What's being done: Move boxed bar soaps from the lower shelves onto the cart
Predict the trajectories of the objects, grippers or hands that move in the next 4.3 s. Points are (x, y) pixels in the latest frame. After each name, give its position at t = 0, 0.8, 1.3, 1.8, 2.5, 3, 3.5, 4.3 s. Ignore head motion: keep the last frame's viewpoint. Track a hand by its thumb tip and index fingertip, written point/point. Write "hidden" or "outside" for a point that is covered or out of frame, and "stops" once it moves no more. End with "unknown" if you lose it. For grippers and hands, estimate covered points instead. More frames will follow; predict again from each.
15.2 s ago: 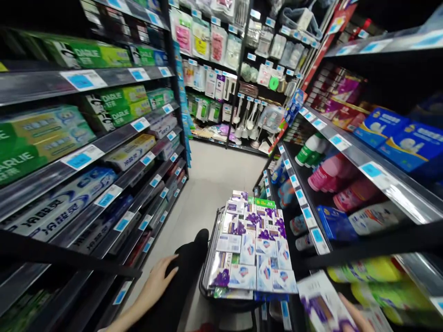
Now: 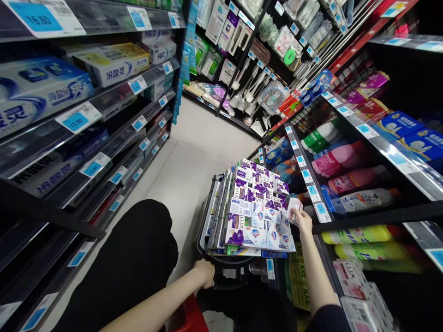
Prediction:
pink LUX soap box: (294, 208) (284, 200) stops
pink LUX soap box: hidden hidden hidden (362, 317) outside (338, 276) (274, 198) (271, 200)
right hand: (292, 208)/(294, 212) (282, 200)/(289, 202) (330, 254)/(331, 258) (362, 314)/(376, 315) outside/(381, 321) (356, 284)/(340, 258) (279, 208)/(275, 190) (275, 207)/(270, 192)

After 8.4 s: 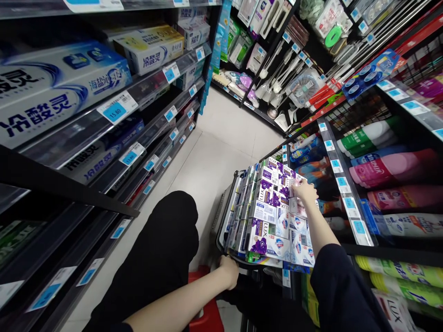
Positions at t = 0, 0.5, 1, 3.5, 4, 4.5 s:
pink LUX soap box: hidden hidden hidden (318, 253) (312, 231) (316, 228)
right hand: (292, 184)/(301, 182) (293, 183)/(303, 182) (396, 263)/(393, 263) (316, 247)/(323, 250) (303, 234)/(318, 235) (305, 227)/(324, 235)

